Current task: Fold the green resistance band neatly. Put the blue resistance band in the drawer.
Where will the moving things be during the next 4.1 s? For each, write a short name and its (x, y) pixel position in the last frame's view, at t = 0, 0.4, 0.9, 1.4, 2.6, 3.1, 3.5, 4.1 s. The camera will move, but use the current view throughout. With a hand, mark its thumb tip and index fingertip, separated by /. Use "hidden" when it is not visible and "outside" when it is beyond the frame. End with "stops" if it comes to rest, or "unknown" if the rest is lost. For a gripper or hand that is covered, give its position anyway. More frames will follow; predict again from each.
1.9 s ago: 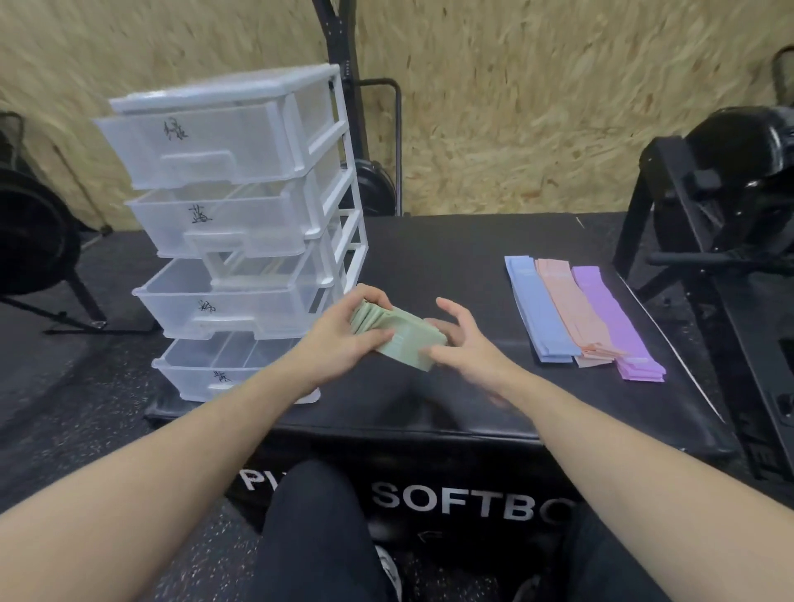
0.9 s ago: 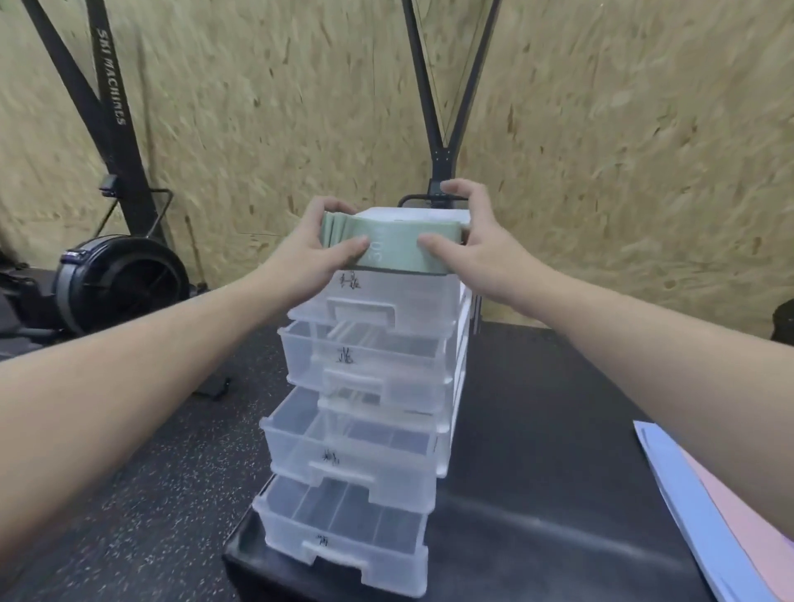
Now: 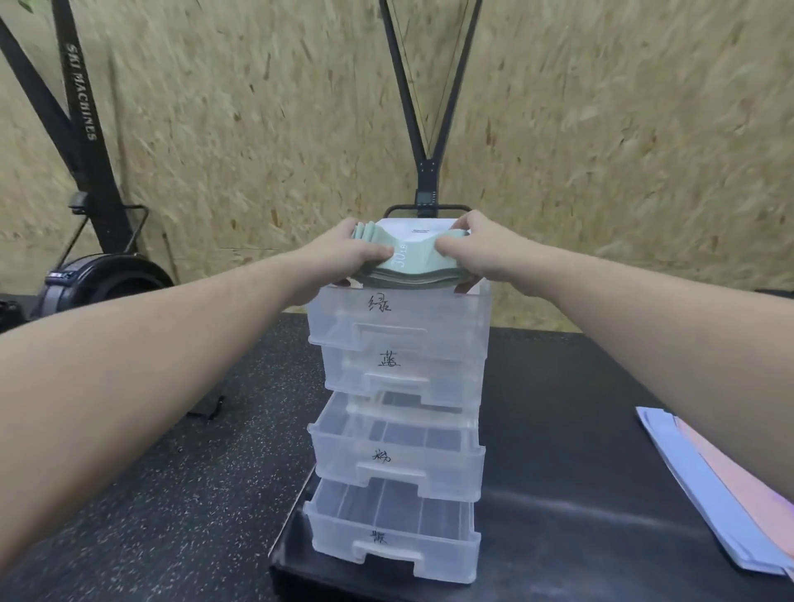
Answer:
green resistance bands: (411, 259) (405, 299) (401, 313) (407, 312) (407, 312) hidden hidden hidden
left hand: (392, 249)/(378, 243) (386, 288)/(380, 295) (385, 296)/(383, 296) (386, 265)/(387, 270) (752, 559)/(746, 545) (726, 579)/(723, 561) (714, 560)/(703, 543) (711, 554)/(702, 540)
right hand: (441, 245)/(448, 241) (424, 282)/(437, 291) (422, 279)/(435, 291) (452, 281)/(458, 285) outside outside/(760, 539) (773, 581)/(737, 531) (768, 554)/(734, 509)

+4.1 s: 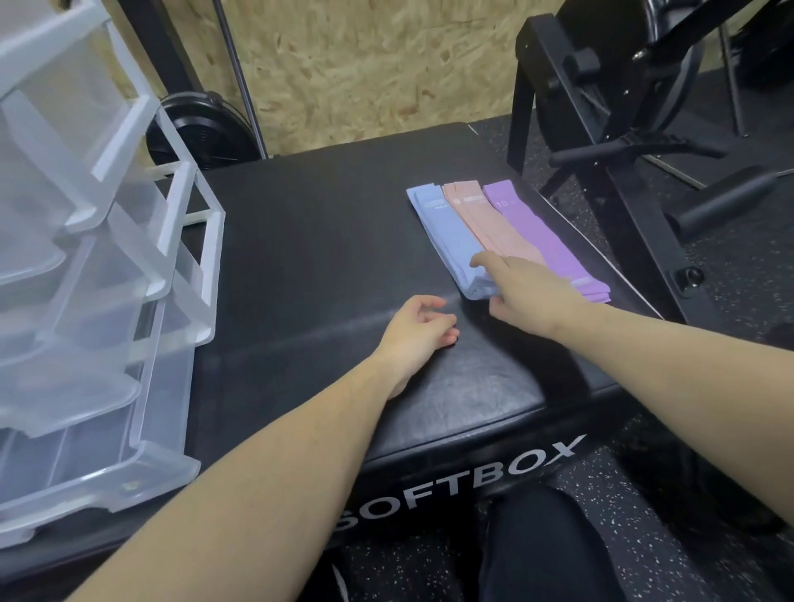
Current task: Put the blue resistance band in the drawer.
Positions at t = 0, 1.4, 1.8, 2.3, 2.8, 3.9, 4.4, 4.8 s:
blue resistance bands: (450, 241) (373, 349) (366, 347) (373, 367) (358, 359) (381, 356) (375, 350) (364, 342)
left hand: (452, 317)/(447, 306) (324, 385)/(297, 352) (300, 374)/(279, 336) (292, 385)/(299, 342) (290, 388)/(282, 361) (288, 387)/(284, 365) (285, 387)/(276, 362) (283, 381)/(273, 360)
right hand: (503, 292)/(477, 262) (462, 336)/(396, 303) (448, 339)/(419, 301) (470, 375)/(419, 317) (459, 351)/(408, 301) (452, 348)/(469, 316) (448, 320)/(459, 304) (430, 301)/(443, 283)

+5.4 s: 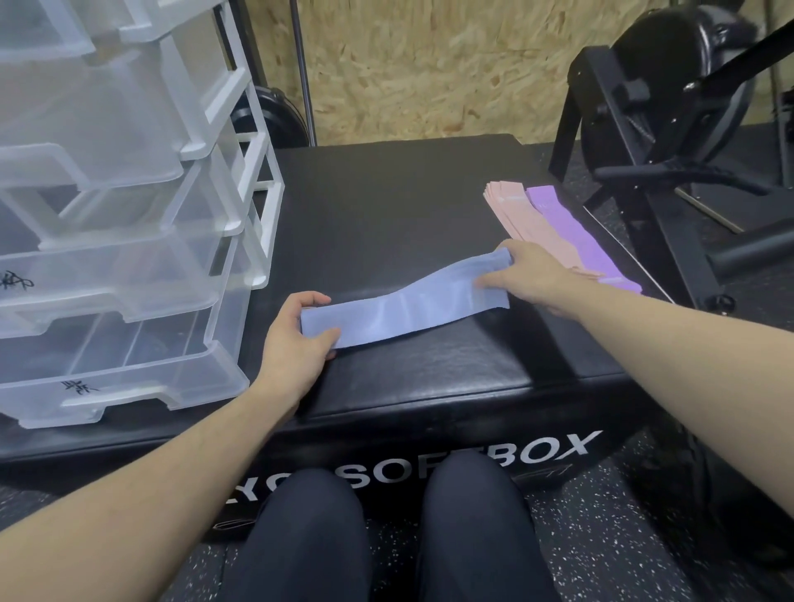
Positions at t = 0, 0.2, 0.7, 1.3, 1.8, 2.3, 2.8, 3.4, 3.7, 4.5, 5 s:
blue resistance bands: (407, 309) (419, 309) (414, 332) (417, 330) (404, 351) (352, 342) (374, 352) (370, 359) (363, 353) outside outside
left hand: (331, 329)/(329, 302) (330, 330)/(329, 305) (320, 357)/(327, 311) (327, 342)/(323, 317) (349, 351)/(357, 324) (379, 350)/(343, 331) (343, 373)/(347, 314) (343, 374)/(337, 325) (331, 368)/(316, 323) outside outside
right hand: (478, 285)/(500, 275) (502, 300)/(526, 294) (492, 340)/(502, 279) (509, 313)/(531, 284) (435, 321)/(455, 245) (360, 375)/(367, 300) (404, 368)/(414, 297) (387, 378)/(400, 356) (383, 365)/(400, 326) (7, 162)/(105, 85) outside/(32, 70)

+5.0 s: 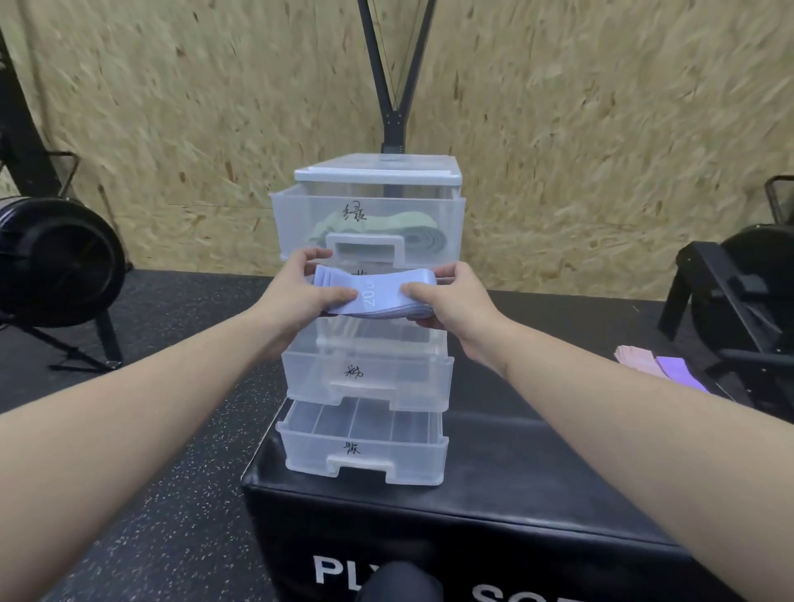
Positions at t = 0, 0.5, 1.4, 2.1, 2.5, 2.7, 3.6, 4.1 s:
blue resistance bands: (375, 293) (368, 296) (366, 259) (367, 266) (369, 281) (367, 290) (367, 316) (372, 314)
clear plastic drawer labeled 蓝 (blue): (370, 298) (368, 301) (369, 311) (370, 321) stops
left hand: (355, 290)/(334, 254) (347, 292)/(341, 267) (341, 246)/(335, 237) (343, 256)/(343, 245) (347, 272)/(352, 260) (348, 276)/(349, 259) (350, 294)/(355, 293) (374, 259)/(376, 262)
right hand: (405, 285)/(427, 277) (385, 284)/(390, 262) (396, 243)/(397, 234) (399, 253)/(396, 236) (397, 266)/(385, 259) (391, 271)/(378, 261) (395, 282)/(384, 280) (391, 270)/(381, 271)

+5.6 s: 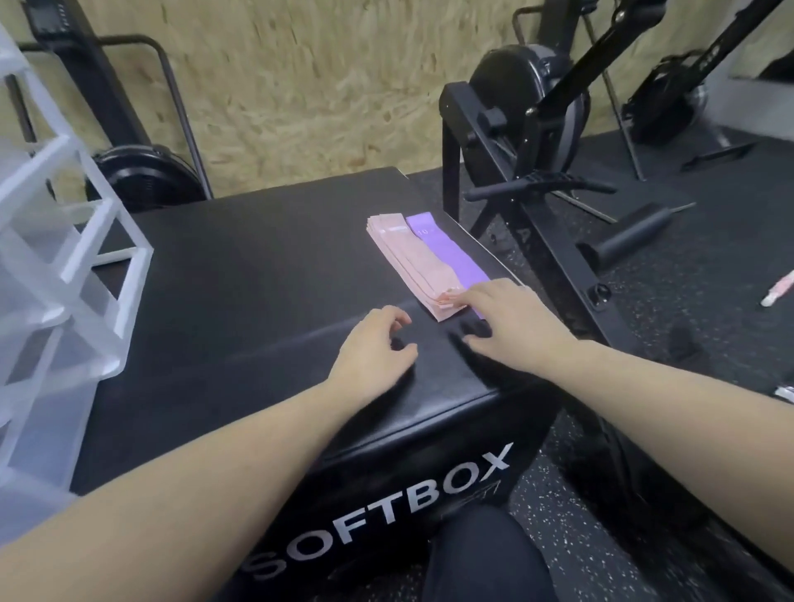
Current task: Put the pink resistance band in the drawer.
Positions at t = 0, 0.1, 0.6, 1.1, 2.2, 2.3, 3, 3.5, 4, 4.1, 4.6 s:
pink resistance bands: (413, 263) (413, 263) (399, 261) (346, 334) (292, 363) (291, 363) (284, 361) (289, 367) (288, 366) (285, 367) (296, 414)
left hand: (411, 347)/(409, 326) (417, 341)/(411, 320) (404, 306)/(380, 296) (303, 363)/(309, 370) (204, 407)/(219, 377) (205, 406)/(218, 379) (186, 402)/(192, 381) (194, 400)/(194, 372) (187, 400)/(189, 373) (183, 400)/(188, 373) (197, 447)/(213, 420)
right hand: (468, 340)/(449, 299) (469, 335)/(451, 296) (434, 304)/(415, 263) (303, 392)/(296, 335) (381, 351)/(357, 299) (384, 353)/(353, 297) (381, 336)/(384, 328) (391, 336)/(385, 326) (386, 342)/(389, 337) (379, 347)/(390, 339) (392, 365)/(393, 359)

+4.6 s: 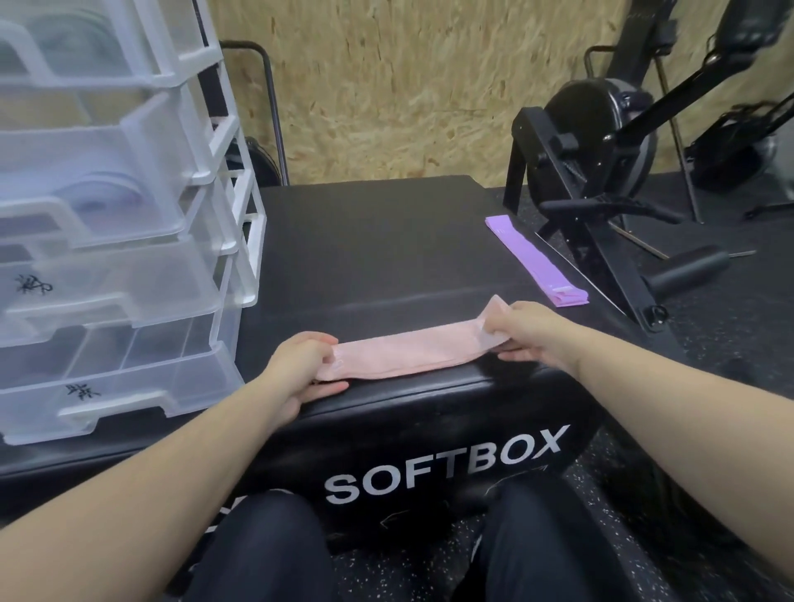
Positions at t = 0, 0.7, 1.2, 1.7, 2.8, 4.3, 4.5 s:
pink resistance bands: (409, 350) (376, 358) (332, 358) (364, 357) (201, 356) (22, 236) (34, 237)
left hand: (327, 364)/(338, 347) (330, 365)/(335, 343) (334, 324)/(334, 328) (337, 367)/(336, 320) (154, 377)/(164, 335) outside outside
right hand: (487, 326)/(485, 323) (381, 322)/(392, 308) (332, 356)/(337, 332) (392, 365)/(408, 324) (252, 339)/(241, 303) (71, 228)/(76, 198) (79, 229)/(78, 199)

